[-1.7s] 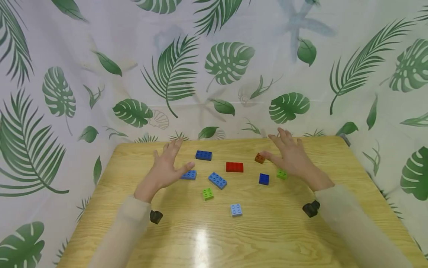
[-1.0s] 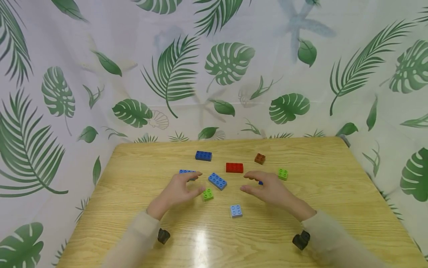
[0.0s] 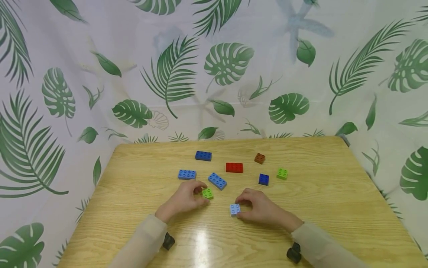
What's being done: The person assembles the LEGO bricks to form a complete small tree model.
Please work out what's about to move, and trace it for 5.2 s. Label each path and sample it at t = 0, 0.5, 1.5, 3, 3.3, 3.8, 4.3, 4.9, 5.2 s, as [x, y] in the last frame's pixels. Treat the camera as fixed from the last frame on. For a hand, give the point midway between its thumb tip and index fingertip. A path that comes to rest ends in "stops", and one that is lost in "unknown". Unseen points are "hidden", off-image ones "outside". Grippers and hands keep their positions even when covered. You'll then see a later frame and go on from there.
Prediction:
lime green 2x2 brick: [208, 194] [209, 194] [229, 201] [236, 205] stops
left hand: [215, 190] [217, 190] [235, 197] [240, 202] stops
right hand: [240, 204] [240, 203] [240, 203] [241, 204] [241, 203] [256, 185] [268, 175] stops

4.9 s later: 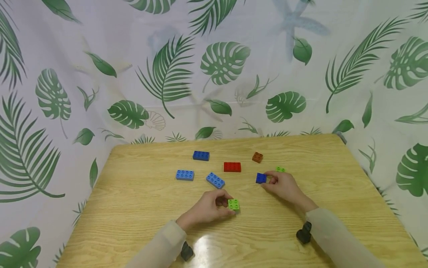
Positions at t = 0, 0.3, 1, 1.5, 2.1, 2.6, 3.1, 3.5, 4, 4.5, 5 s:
dark blue 2x2 brick: [261, 178] [261, 178] [250, 183] [239, 194] [235, 200] stops
left hand: [239, 201] [239, 201] [239, 201] [238, 201] [238, 201] [238, 202] [238, 202] [238, 202] [239, 202] [232, 195] [204, 172]
right hand: [265, 175] [265, 175] [255, 180] [245, 190] [242, 195] stops

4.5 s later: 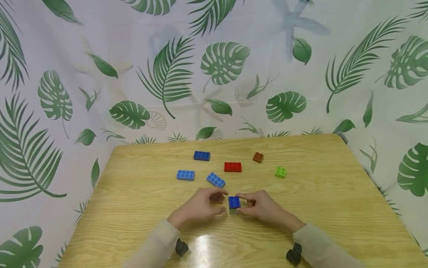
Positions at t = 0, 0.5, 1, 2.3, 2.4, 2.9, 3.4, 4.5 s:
light blue 2x4 brick: [186, 175] [186, 175] [185, 175] [186, 176] [187, 177] [199, 181] [210, 188] [224, 198]
left hand: [232, 195] [204, 172] [199, 171] [200, 172] [201, 173] [213, 178] [224, 183] [236, 194]

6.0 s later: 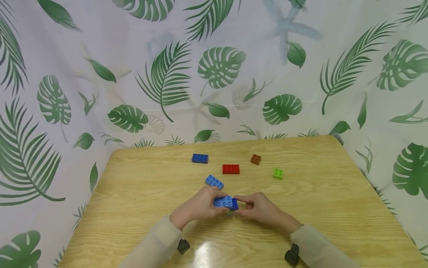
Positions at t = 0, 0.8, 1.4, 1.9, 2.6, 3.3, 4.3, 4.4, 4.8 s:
red 2x4 brick: [231, 169] [231, 169] [231, 169] [231, 169] [231, 170] [234, 169] [242, 182] [243, 185] [245, 192]
right hand: [238, 199] [239, 199] [241, 172] [238, 165] [236, 166] [239, 167] [247, 180] [248, 181] [250, 188]

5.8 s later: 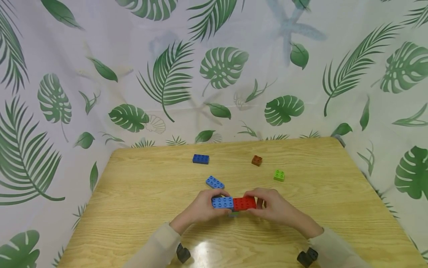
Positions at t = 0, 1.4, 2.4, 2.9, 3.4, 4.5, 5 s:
left hand: [236, 199] [236, 199] [236, 199] [236, 199] [224, 178] [219, 177] [220, 180]

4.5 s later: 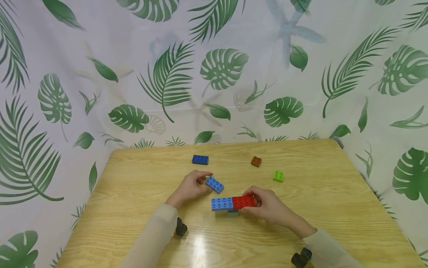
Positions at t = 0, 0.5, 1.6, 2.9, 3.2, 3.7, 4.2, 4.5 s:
light blue 2x4 brick: [215, 185] [217, 185] [217, 181] [226, 198] stops
left hand: [219, 178] [219, 180] [219, 180] [227, 195] [227, 196] stops

